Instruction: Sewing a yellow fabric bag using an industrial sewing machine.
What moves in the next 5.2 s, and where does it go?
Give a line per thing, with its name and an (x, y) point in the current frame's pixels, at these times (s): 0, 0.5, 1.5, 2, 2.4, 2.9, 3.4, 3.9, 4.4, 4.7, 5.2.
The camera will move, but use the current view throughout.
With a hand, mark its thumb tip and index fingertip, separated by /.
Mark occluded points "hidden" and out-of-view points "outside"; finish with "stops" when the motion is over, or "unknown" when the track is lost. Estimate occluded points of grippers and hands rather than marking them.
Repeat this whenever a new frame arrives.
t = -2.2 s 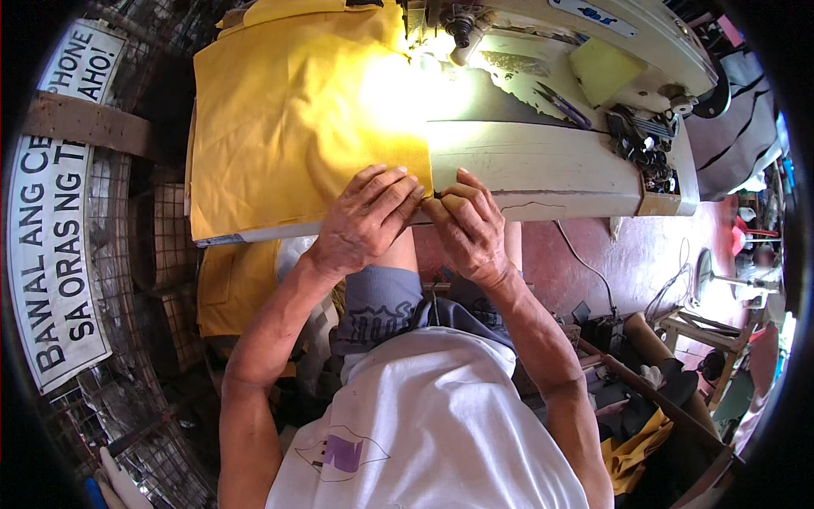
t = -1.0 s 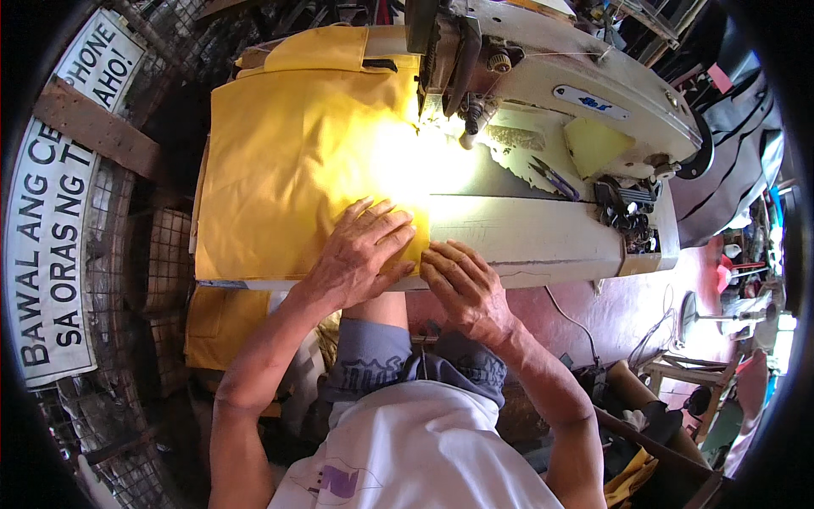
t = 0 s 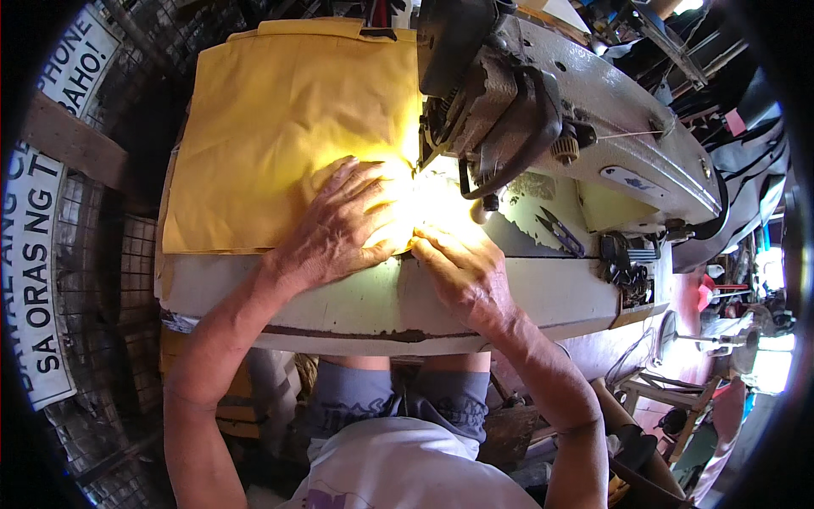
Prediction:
yellow fabric bag: (298, 137) (306, 105) (307, 100) (306, 106) (297, 95) (322, 118) (260, 256) (267, 268) (229, 256) (260, 284) (265, 286)
left hand: (399, 243)/(408, 208) (397, 198)/(406, 167) (404, 189)/(415, 168) (398, 190)/(411, 172) (401, 166)/(417, 140) (307, 37)/(298, 26) (153, 214)/(139, 208) (325, 381)/(344, 356) (222, 356)/(240, 326) (236, 356)/(262, 331) (323, 400)/(347, 364)
right hand: (437, 269)/(421, 239) (460, 261)/(460, 223) (712, 250)/(720, 240) (720, 181)/(721, 165) (719, 226)/(728, 216) (717, 239)/(733, 226) (489, 327)/(489, 301) (396, 346)/(384, 328) (381, 341)/(363, 314) (377, 350)/(372, 327) (377, 366)/(370, 337)

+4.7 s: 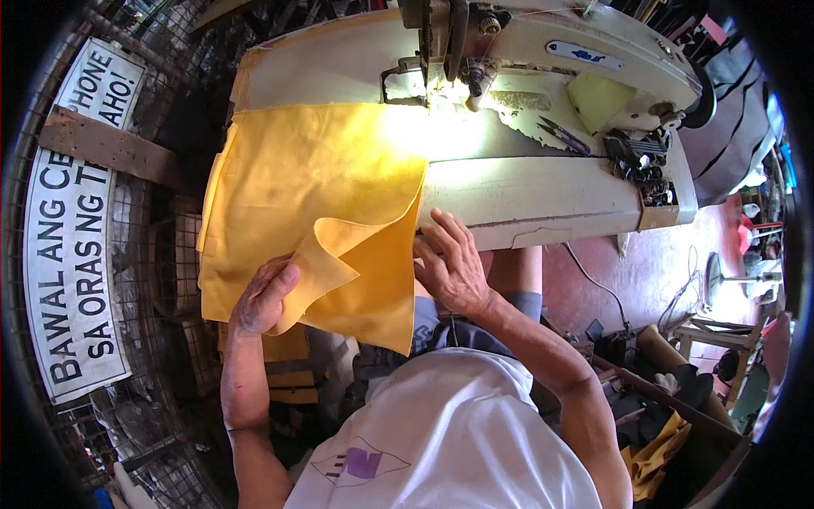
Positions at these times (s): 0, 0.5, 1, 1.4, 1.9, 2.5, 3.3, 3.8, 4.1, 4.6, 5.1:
yellow fabric bag: (312, 206) (316, 209) (322, 212) (322, 214) (318, 228) (320, 207) (325, 190) (324, 161) (329, 152) (334, 147) (341, 157)
left hand: (291, 266)/(315, 255) (372, 302)/(392, 266) (382, 317)/(401, 280) (387, 312)/(399, 278) (417, 171)/(419, 145) (424, 171)/(426, 141) (427, 178)/(421, 136) (418, 138)/(419, 106) (421, 151)/(426, 132) (424, 205)/(429, 171) (422, 251)/(429, 236)
right hand: (420, 263)/(411, 232) (422, 281)/(413, 254) (425, 299)/(415, 277) (426, 284)/(417, 254) (438, 276)/(424, 247) (453, 271)/(435, 243) (456, 241)/(431, 205) (449, 192)/(425, 160) (451, 184)/(427, 156) (471, 234)/(469, 194) (454, 276)/(454, 266)

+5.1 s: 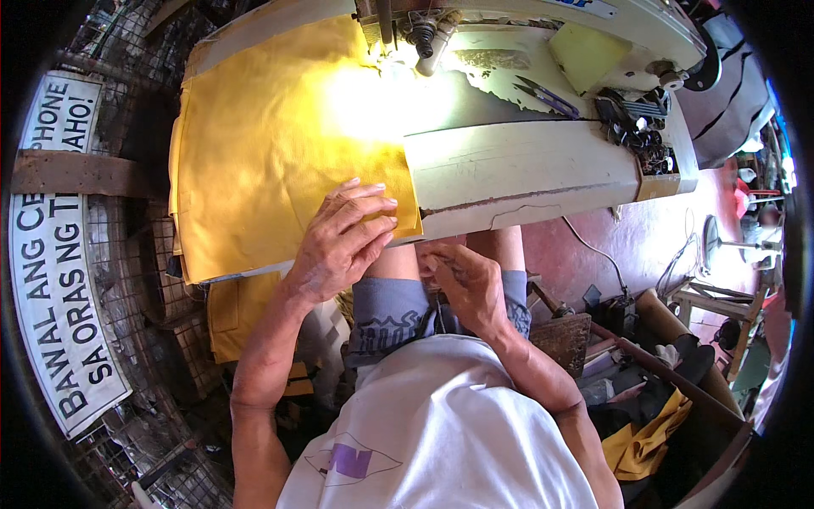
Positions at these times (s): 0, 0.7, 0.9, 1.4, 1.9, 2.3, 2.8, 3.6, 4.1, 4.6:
yellow fabric bag: (287, 148) (288, 154) (288, 153) (283, 152) (274, 150) (275, 144) (272, 114) (264, 76) (257, 73) (255, 76)
left hand: (389, 240)/(395, 223) (392, 245)/(402, 232) (393, 248)/(403, 234) (396, 253)/(406, 230) (393, 237)/(403, 215) (398, 223)/(396, 184) (391, 177)/(386, 141) (377, 105)/(376, 78) (374, 93)/(378, 72) (376, 97)/(380, 78)
right hand: (429, 264)/(428, 252) (411, 244)/(402, 244) (411, 246)/(402, 245) (436, 244)/(428, 220) (440, 254)/(423, 227) (439, 255)/(419, 224) (434, 209)/(413, 175) (425, 134)/(415, 108) (700, 13)/(700, 8) (716, 59)/(709, 57)

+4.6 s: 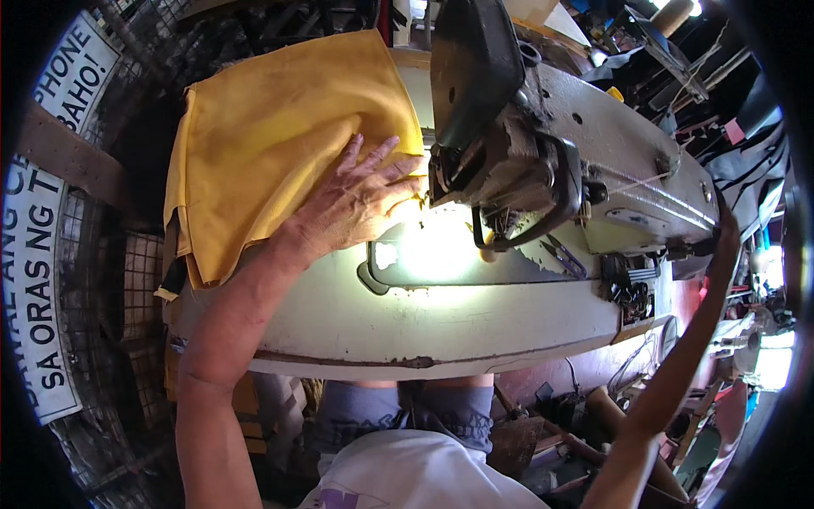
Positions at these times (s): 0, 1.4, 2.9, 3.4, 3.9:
yellow fabric bag: (287, 140) (258, 314) (306, 309) (304, 290) (306, 290)
left hand: (409, 212)/(418, 190) (317, 434)/(299, 436) (413, 296)/(409, 232) (407, 314)/(410, 264) (405, 324)/(412, 287)
right hand: (722, 208)/(716, 202) (359, 372)/(353, 351) (415, 398)/(399, 359) (415, 405)/(391, 376) (413, 407)/(389, 377)

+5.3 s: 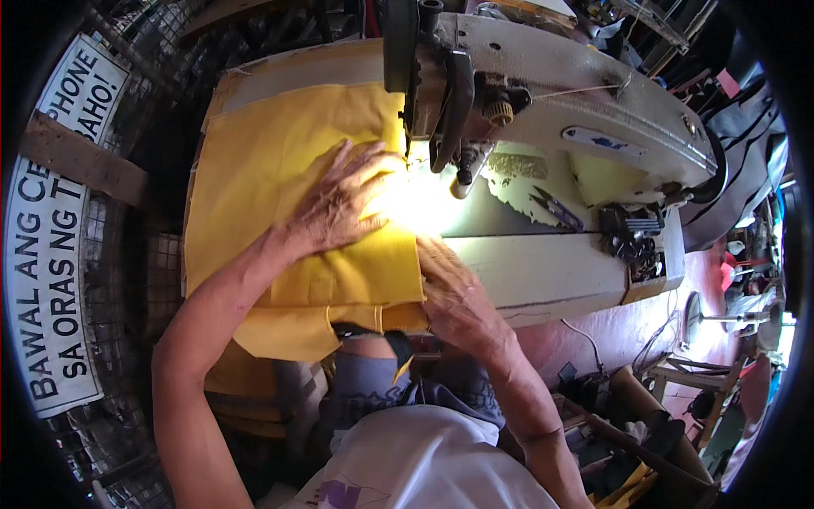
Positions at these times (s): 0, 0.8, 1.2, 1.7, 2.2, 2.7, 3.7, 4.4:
yellow fabric bag: (298, 204) (299, 209) (299, 207) (298, 182) (298, 181) (303, 185) (298, 171) (300, 171)
left hand: (388, 209)/(399, 175) (401, 273)/(402, 247) (404, 277)/(408, 244) (399, 241)/(407, 212) (393, 281)/(399, 258) (370, 278)/(372, 249) (307, 199)/(308, 187) (367, 277)/(406, 252)
right hand: (419, 305)/(396, 268) (422, 328)/(409, 306) (428, 337)/(420, 318) (414, 299)/(407, 275) (409, 301)/(407, 266) (391, 309)/(398, 260) (386, 326)/(395, 257) (387, 328)/(396, 258)

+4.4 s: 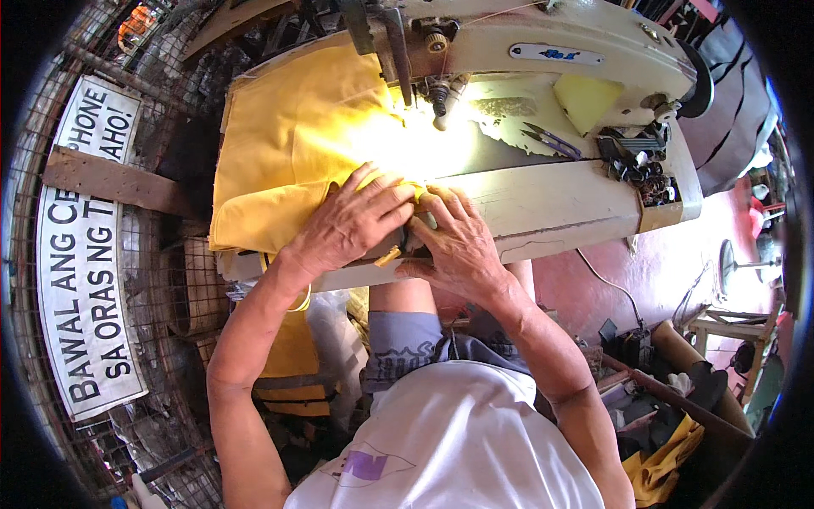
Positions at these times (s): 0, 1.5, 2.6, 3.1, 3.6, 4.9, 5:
yellow fabric bag: (310, 143) (314, 152) (312, 160) stops
left hand: (384, 229)/(413, 197) (399, 208)/(401, 195) (406, 216)/(415, 204) (406, 223)/(414, 207) (406, 216)/(412, 199) (404, 205)/(415, 182) (405, 208)/(417, 183)
right hand: (408, 274)/(405, 204) (418, 198)/(430, 199) (426, 252)/(419, 217) (476, 217)/(473, 193) (441, 231)/(429, 203) (443, 234)/(430, 210) (445, 233)/(431, 210)

